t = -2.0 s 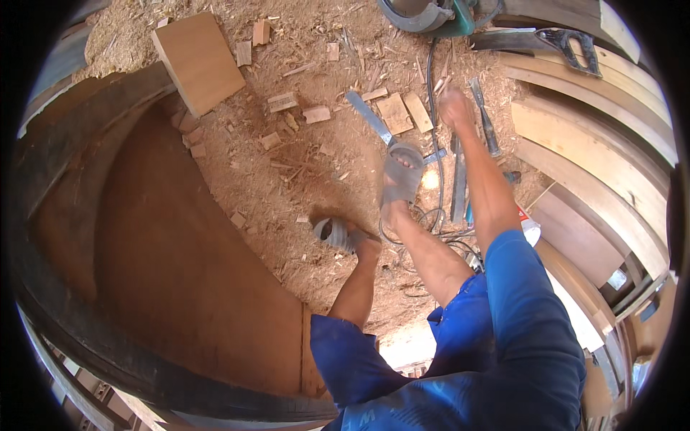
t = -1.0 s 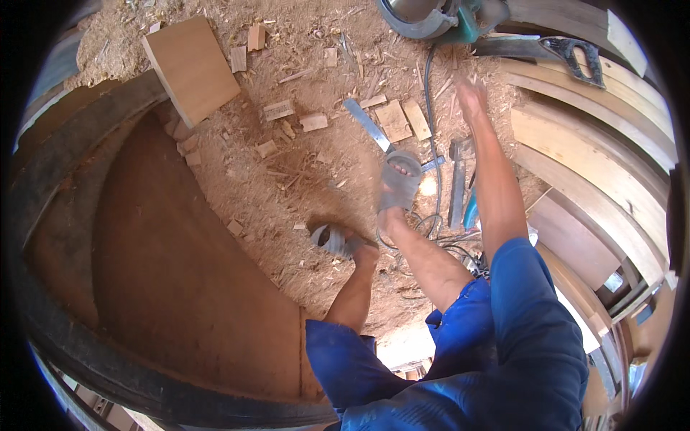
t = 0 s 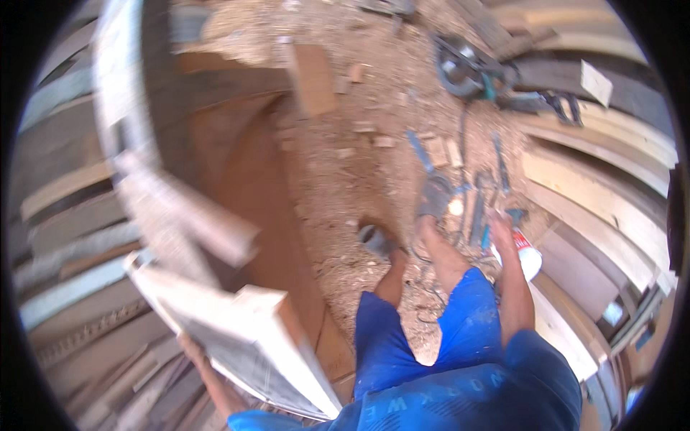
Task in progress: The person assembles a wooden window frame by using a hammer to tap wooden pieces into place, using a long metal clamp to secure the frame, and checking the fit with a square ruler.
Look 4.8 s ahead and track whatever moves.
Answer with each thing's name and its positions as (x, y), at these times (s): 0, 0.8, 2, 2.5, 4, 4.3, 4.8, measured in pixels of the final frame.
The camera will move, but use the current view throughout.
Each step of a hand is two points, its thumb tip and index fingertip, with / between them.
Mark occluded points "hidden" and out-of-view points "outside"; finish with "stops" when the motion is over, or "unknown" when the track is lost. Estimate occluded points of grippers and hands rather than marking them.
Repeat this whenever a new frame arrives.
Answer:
wooden window frame with dark glass: (237, 339) (252, 367) (284, 375) (288, 371) (298, 413) (308, 420) (319, 423)
hammer with wooden handle: hidden (127, 217) (309, 395) (303, 403) (317, 413) (318, 414) (309, 409)
long metal bar clamp: hidden (316, 419) (316, 419) (316, 419) (316, 419) (363, 416) (355, 400)
left hand: (222, 302)/(220, 301) (296, 372)/(268, 366) (338, 415)/(337, 423) (344, 404)/(347, 407) (345, 408)/(348, 408) (354, 409)/(361, 400) (347, 413)/(351, 404)
right hand: (488, 208)/(489, 216) (165, 242)/(188, 205) (332, 402)/(328, 395) (320, 408)/(315, 402) (337, 414)/(329, 410) (340, 414)/(325, 417) (332, 406)/(317, 413)

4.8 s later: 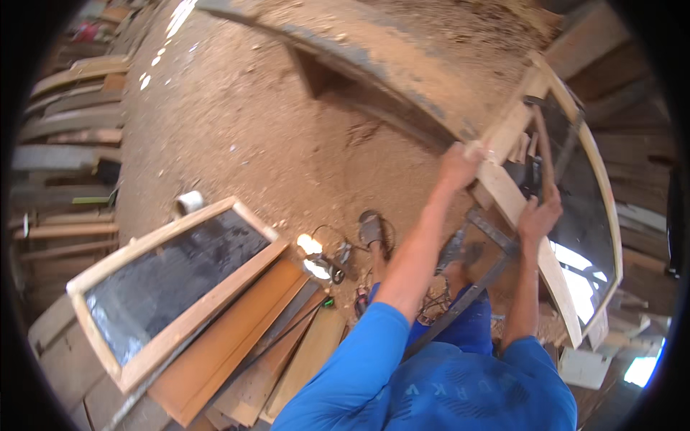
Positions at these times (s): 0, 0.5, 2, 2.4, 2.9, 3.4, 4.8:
wooden window frame with dark glass: (561, 189) (566, 209) (575, 220) (575, 226) (576, 211) (565, 209) (572, 207)
hammer with wooden handle: (544, 145) (536, 142) (545, 154) (545, 155) (545, 155) (545, 155) (562, 128)
long metal bar clamp: (517, 242) (501, 244) (495, 241) (505, 223) (537, 198) stops
small wooden peg: (516, 150) (516, 150) (516, 150) (516, 150) (516, 150) (516, 150) (529, 71)
left hand: (480, 150)/(462, 150) (466, 141)/(450, 142) (463, 134)/(456, 139) (459, 137)/(450, 148) (448, 152)/(442, 160) (437, 153)/(422, 141) (524, 77)/(521, 75)
right hand: (531, 196)/(553, 185) (525, 196)/(546, 181) (518, 205)/(550, 203) (512, 211)/(542, 213) (504, 170)/(520, 169) (503, 177)/(506, 176) (537, 123)/(541, 136)

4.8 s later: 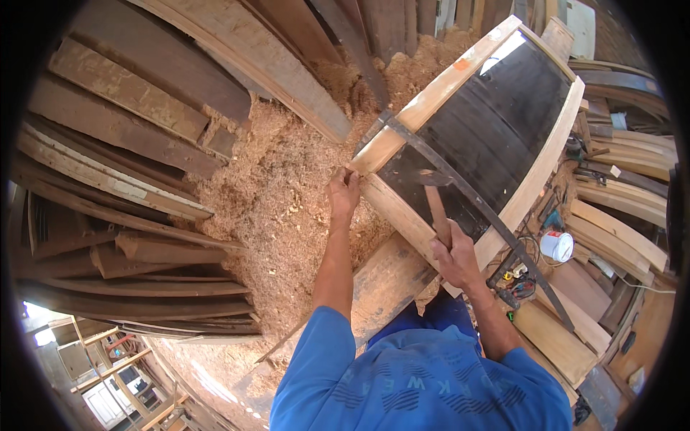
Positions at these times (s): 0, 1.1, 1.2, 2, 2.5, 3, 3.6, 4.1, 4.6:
hammer with wooden handle: (438, 210) (382, 190) (384, 192) (416, 210) (400, 190) (409, 200) (394, 199) (394, 191) (447, 203)
small wooden peg: (351, 176) (357, 178) (358, 178) (361, 195) stops
left hand: (355, 175)/(352, 176) (359, 178)/(359, 174) (362, 178)/(362, 174) (367, 190)/(363, 185) (368, 187)/(367, 186) (369, 191)/(367, 189) (370, 192)/(367, 190) (369, 189)/(366, 188) (363, 198)/(349, 197)
right hand: (434, 242)/(440, 226) (396, 219)/(399, 190) (401, 215)/(403, 192) (408, 227)/(414, 205) (410, 210)/(419, 203) (410, 215)/(421, 210) (407, 214)/(420, 212) (410, 209)/(423, 204) (461, 225)/(469, 217)

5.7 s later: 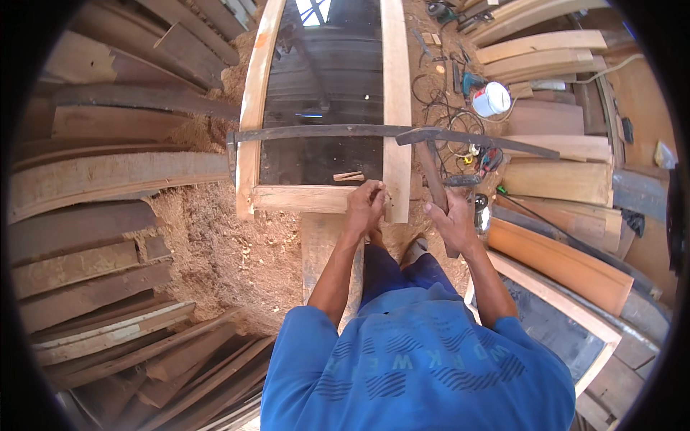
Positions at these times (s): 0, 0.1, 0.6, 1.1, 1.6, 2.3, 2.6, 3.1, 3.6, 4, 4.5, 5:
wooden window frame with dark glass: (323, 86) (323, 86) (323, 86) (325, 85) (329, 80) (325, 83) (325, 85) (329, 82) (339, 80) stops
hammer with wooden handle: (432, 178) (436, 186) (424, 217) (443, 233) (422, 213) (421, 204) (421, 213) (430, 209) (444, 213) (443, 215) (438, 224) (436, 239)
small wooden peg: (347, 175) (347, 175) (347, 175) (347, 175) (347, 175) (347, 175) (347, 175) (347, 175) (355, 166) (378, 199) (390, 201) (389, 204)
left hand: (383, 193)/(382, 188) (379, 191)/(378, 186) (382, 200)/(383, 191) (389, 216)/(385, 209) (387, 204)/(384, 200) (388, 202)/(384, 197) (387, 207)/(383, 201) (372, 216)/(369, 211) (352, 167)/(350, 164) (381, 201)/(378, 199) (387, 201)/(385, 199) (381, 213)/(374, 208)
right hand: (429, 206)/(435, 204) (434, 216)/(441, 217) (432, 237)/(439, 223) (434, 245)/(442, 228) (428, 235)/(437, 227) (425, 227)/(434, 220) (422, 234)/(431, 230) (430, 235)/(434, 230) (440, 241)/(441, 238) (438, 243)/(440, 243) (438, 252)/(443, 251) (431, 256)/(438, 247)

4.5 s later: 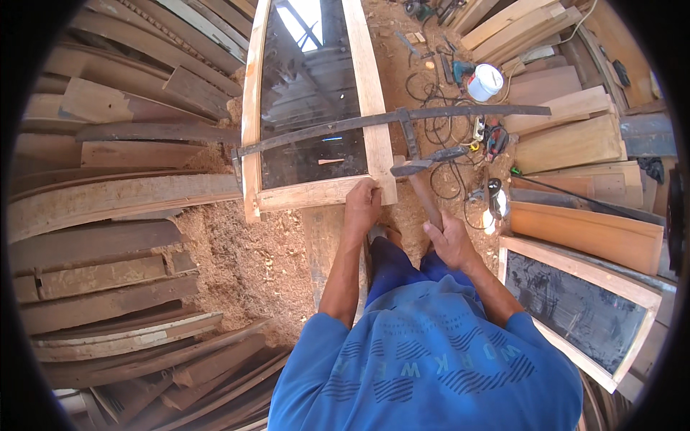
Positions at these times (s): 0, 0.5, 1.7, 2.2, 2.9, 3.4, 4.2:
wooden window frame with dark glass: (309, 86) (309, 86) (310, 93) (309, 95) (306, 96) (306, 96) (295, 95)
hammer with wooden handle: (423, 197) (422, 212) (414, 201) (407, 209) (418, 177) (376, 166) (300, 180)
small wooden peg: (331, 162) (331, 162) (331, 162) (331, 162) (331, 162) (287, 162) (236, 213)
left hand: (375, 188)/(373, 186) (374, 202)/(368, 198) (381, 196)/(380, 191) (381, 199)/(380, 194) (346, 176)/(337, 185) (315, 170)/(312, 173) (261, 210)/(259, 209)
right hand: (426, 225)/(436, 226) (418, 229)/(428, 222) (421, 217)/(432, 210) (418, 224)/(427, 218) (417, 203)/(424, 203) (379, 194)/(390, 195) (315, 201)/(321, 191)

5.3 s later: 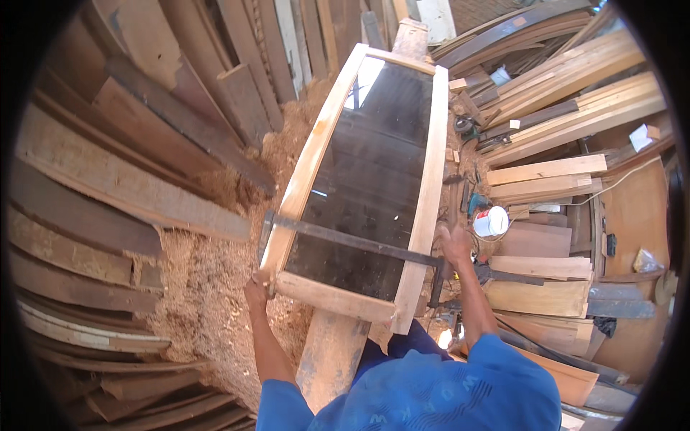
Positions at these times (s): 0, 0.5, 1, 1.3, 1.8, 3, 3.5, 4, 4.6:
wooden window frame with dark glass: (364, 178) (370, 183) (363, 211) (369, 202) (371, 203) (376, 205) (376, 202) (373, 203) (364, 206)
hammer with wooden handle: (453, 210) (448, 252) (413, 240) (304, 283) (301, 282) (306, 282) (304, 281) (342, 344) (346, 358)
long metal bar clamp: (410, 255) (410, 267) (395, 263) (374, 259) (374, 259) (374, 259) (374, 259) (374, 259) (416, 271)
left hand: (257, 272)/(258, 274) (254, 280)/(257, 281) (245, 293)/(258, 287) (253, 297)/(261, 284) (261, 294)/(269, 282) (261, 296)/(271, 283) (258, 293)/(269, 280) (278, 286)/(263, 285) (266, 247)/(256, 245)
right hand: (443, 229)/(451, 230) (445, 265)/(453, 264) (406, 272)/(409, 265) (323, 303)/(326, 289) (319, 297)/(328, 288) (322, 297)/(333, 287) (321, 294)/(331, 285) (372, 346)/(364, 337) (447, 324)/(453, 315)

